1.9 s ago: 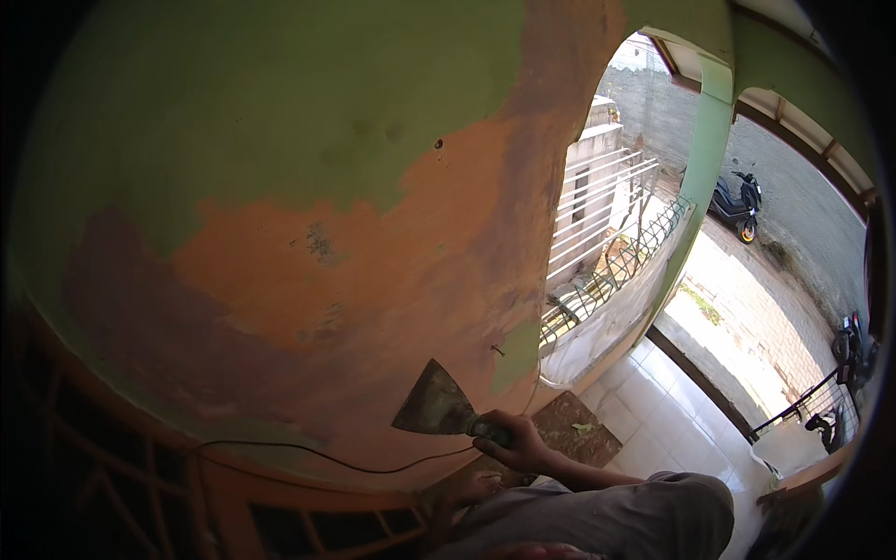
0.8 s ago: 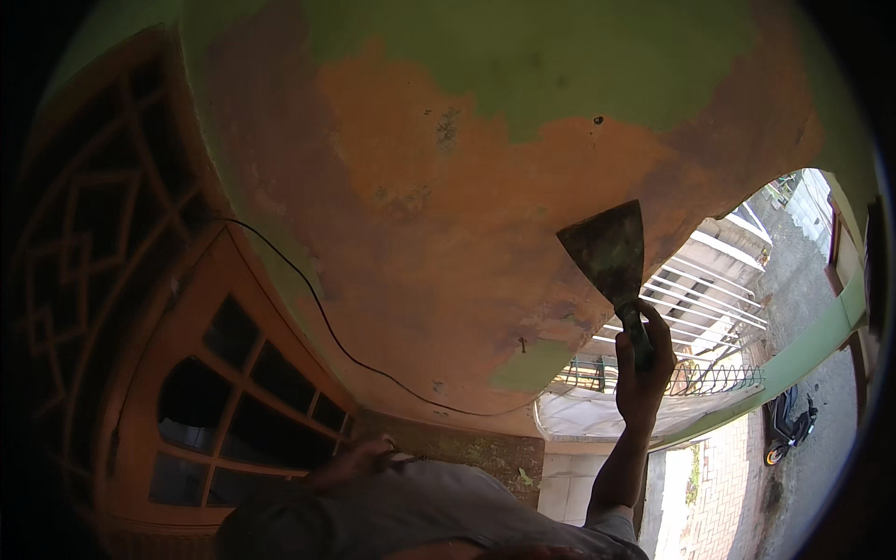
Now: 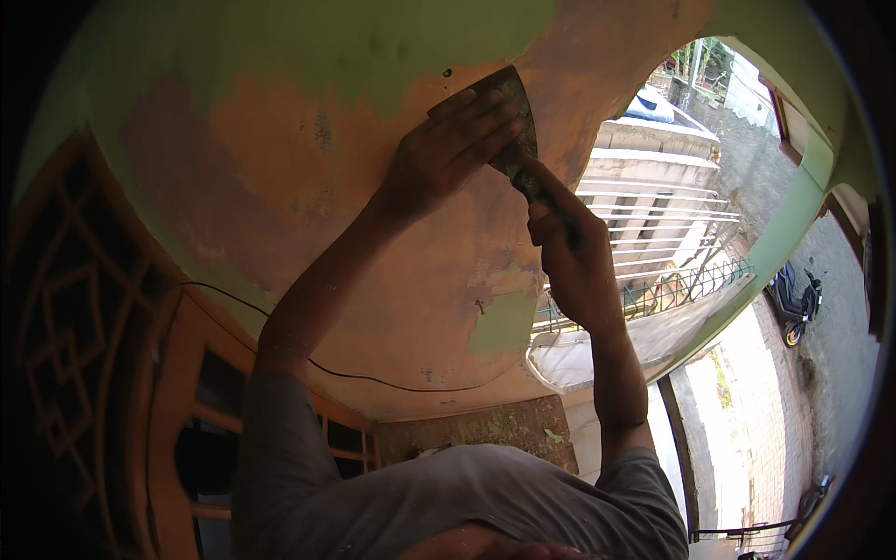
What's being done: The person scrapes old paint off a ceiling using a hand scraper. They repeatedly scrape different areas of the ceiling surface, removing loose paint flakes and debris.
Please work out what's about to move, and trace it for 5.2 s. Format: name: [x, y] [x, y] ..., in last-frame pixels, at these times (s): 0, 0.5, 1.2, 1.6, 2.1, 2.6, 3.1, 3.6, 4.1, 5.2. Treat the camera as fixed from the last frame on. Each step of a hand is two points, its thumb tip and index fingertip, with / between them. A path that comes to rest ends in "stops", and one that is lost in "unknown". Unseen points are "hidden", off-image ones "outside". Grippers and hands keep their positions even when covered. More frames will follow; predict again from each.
metal paint scraper with green handle: [510, 150] [514, 142] [512, 160] [512, 140] [525, 141] [521, 158] [544, 104] [548, 93] [533, 177] [338, 229]
left hand: [485, 146]/[515, 126] [488, 125]/[524, 106] [491, 137]/[515, 119] [493, 126]/[521, 109] [498, 121]/[532, 106] [489, 123]/[532, 106] [512, 79]/[549, 65] [514, 72]/[558, 54] [513, 206]/[553, 182] [329, 322]/[313, 290]
right hand: [537, 206]/[527, 167] [546, 198]/[534, 159] [542, 205]/[531, 170] [544, 189]/[530, 148] [556, 183]/[542, 141] [550, 194]/[534, 155] [574, 154]/[547, 122] [571, 145]/[547, 111] [565, 244]/[572, 187] [366, 280]/[365, 245]

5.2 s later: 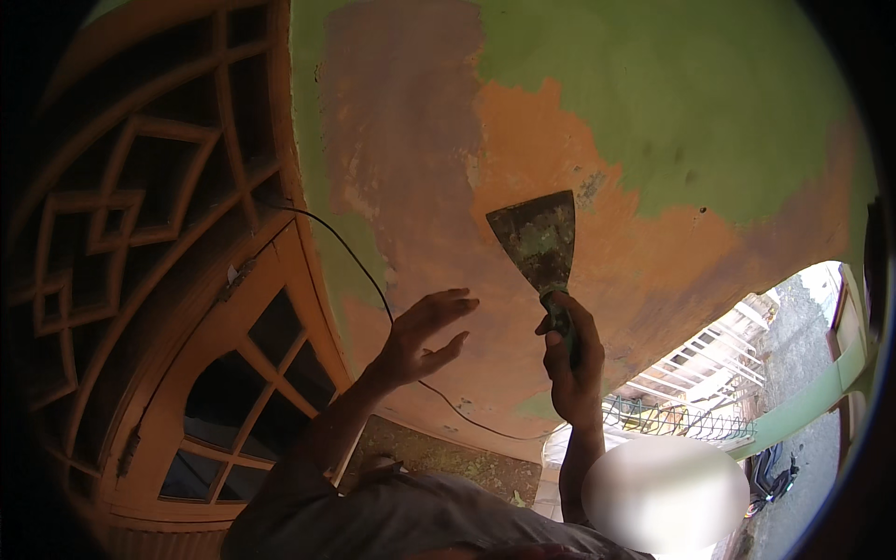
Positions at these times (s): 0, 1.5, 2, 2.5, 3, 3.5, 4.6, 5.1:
metal paint scraper with green handle: [545, 267] [523, 153] [513, 154] [507, 162] [494, 187] [499, 175] [479, 159] [471, 179]
left hand: [465, 337]/[476, 304] [527, 139]/[552, 122] [520, 144]/[545, 127] [511, 146]/[538, 131] [504, 159]/[528, 143] [505, 160]/[529, 143] [487, 134]/[512, 119] [482, 153]/[504, 141]
right hand: [554, 330]/[557, 294] [515, 238]/[530, 180] [507, 242]/[516, 184] [499, 251]/[508, 193] [493, 263]/[496, 201] [496, 251]/[497, 194] [478, 244]/[476, 189] [473, 254]/[471, 198]

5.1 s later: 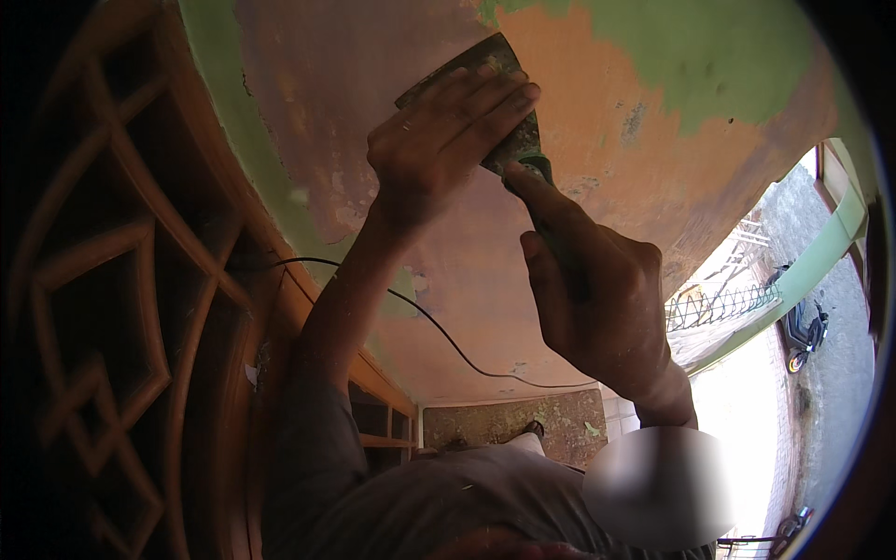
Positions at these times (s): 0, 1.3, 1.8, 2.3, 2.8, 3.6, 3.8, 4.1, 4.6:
metal paint scraper with green handle: [512, 148] [503, 118] [500, 113] [507, 114] [520, 117] [575, 319] [593, 293] [569, 330] [589, 326]
left hand: [506, 111]/[537, 90] [475, 90]/[525, 59] [473, 89]/[520, 56] [488, 78]/[537, 50] [501, 87]/[538, 55] [485, 414]/[495, 403] [487, 435]/[495, 432] [546, 389]/[547, 381] [574, 354]/[580, 330]
right hand: [549, 240]/[526, 174] [535, 219]/[513, 155] [536, 212]/[513, 153] [537, 199]/[513, 140] [546, 202]/[528, 143] [579, 364]/[587, 331] [582, 321]/[578, 301] [573, 360]/[567, 353] [617, 352]/[611, 329]

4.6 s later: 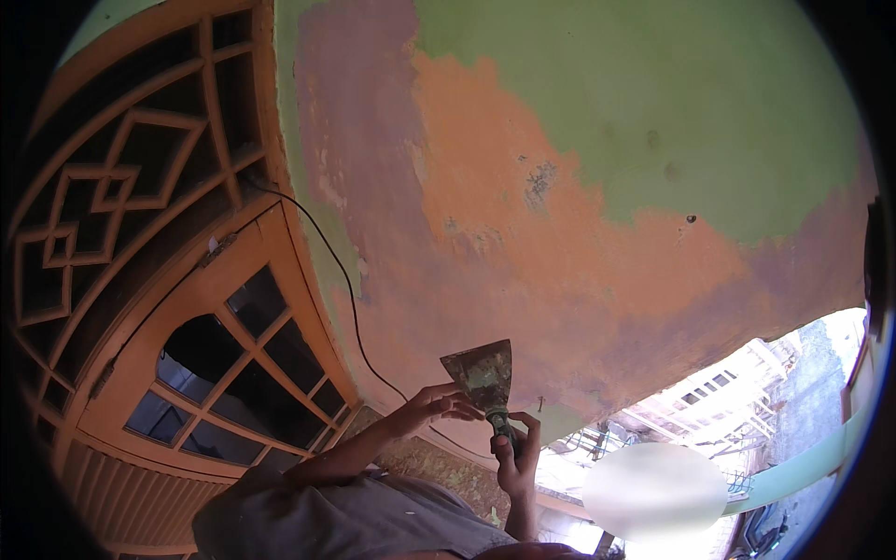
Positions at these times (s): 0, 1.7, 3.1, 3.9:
metal paint scraper with green handle: [490, 396] [492, 209] [512, 278] [480, 238]
left hand: [448, 404]/[480, 395] outside unknown
right hand: [499, 435]/[513, 415] [465, 272]/[496, 221] [471, 331]/[496, 303] [441, 319]/[479, 270]

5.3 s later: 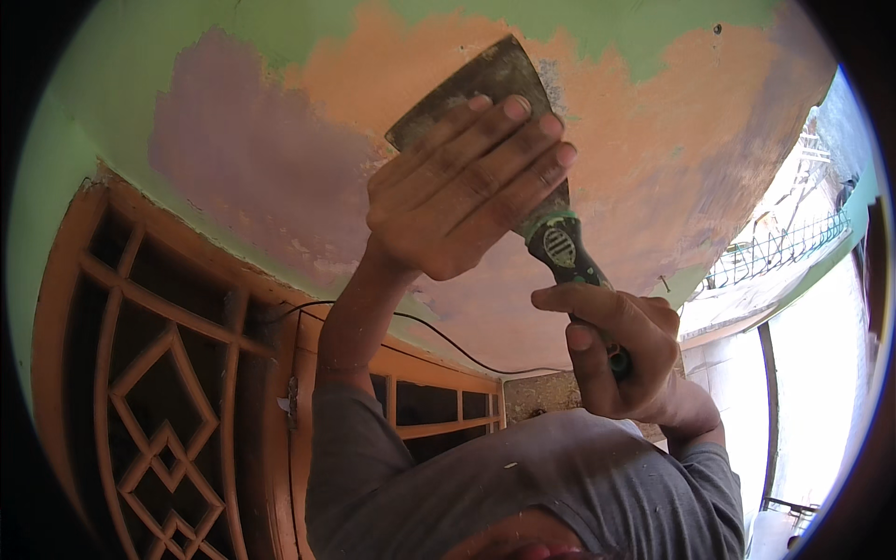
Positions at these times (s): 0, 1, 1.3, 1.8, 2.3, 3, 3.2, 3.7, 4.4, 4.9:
metal paint scraper with green handle: [529, 200] [513, 216] [503, 206] [503, 170] [514, 193] [495, 126] [508, 204] [524, 181] [521, 152] [507, 177]
left hand: [541, 179]/[564, 147] [524, 178]/[546, 149] [511, 165]/[532, 134] [518, 152]/[545, 117] [525, 167]/[554, 143] [507, 119]/[537, 87] [518, 154]/[551, 124] [532, 154]/[560, 127] [523, 129]/[555, 94] [520, 141]/[549, 111]
right hand: [570, 323]/[543, 294] [564, 316]/[536, 292] [561, 312]/[531, 287] [561, 305]/[530, 271] [559, 325]/[532, 292] [552, 282]/[525, 254] [561, 315]/[530, 287] [572, 331]/[539, 300] [568, 289]/[539, 270] [555, 316]/[520, 294]

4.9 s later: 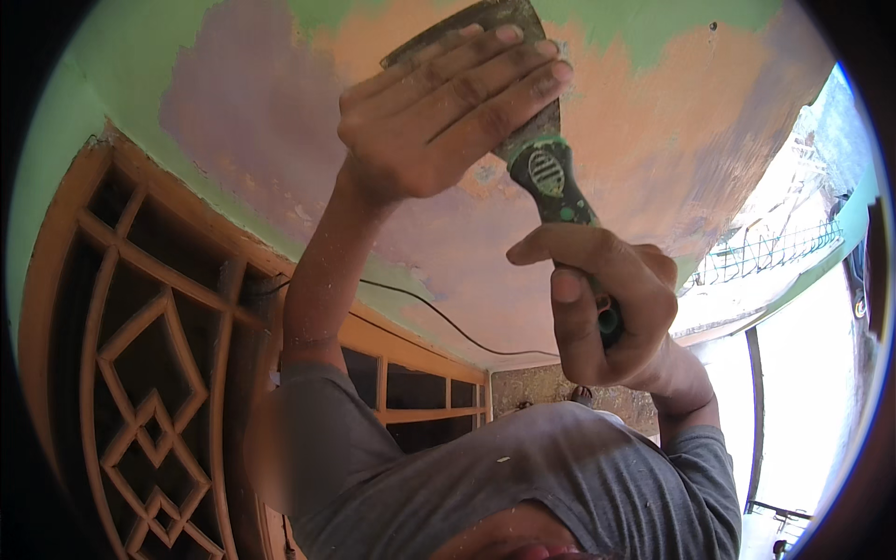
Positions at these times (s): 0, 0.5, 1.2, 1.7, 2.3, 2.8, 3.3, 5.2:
metal paint scraper with green handle: [524, 129] [513, 267] [556, 230] [567, 247] [370, 131] [261, 184] [209, 230] [271, 123]
left hand: [534, 102]/[562, 75] [526, 279]/[553, 264] [548, 360]/[558, 346] [563, 363]/[573, 350] [406, 306]/[392, 232] [303, 307]/[233, 266] [136, 329]/[141, 304] [137, 275]/[164, 213]
right hand: [569, 257]/[533, 240] [571, 348]/[578, 305] [554, 307]/[549, 279] [623, 281]/[624, 240] [424, 235]/[420, 210] [284, 285]/[296, 247] unknown

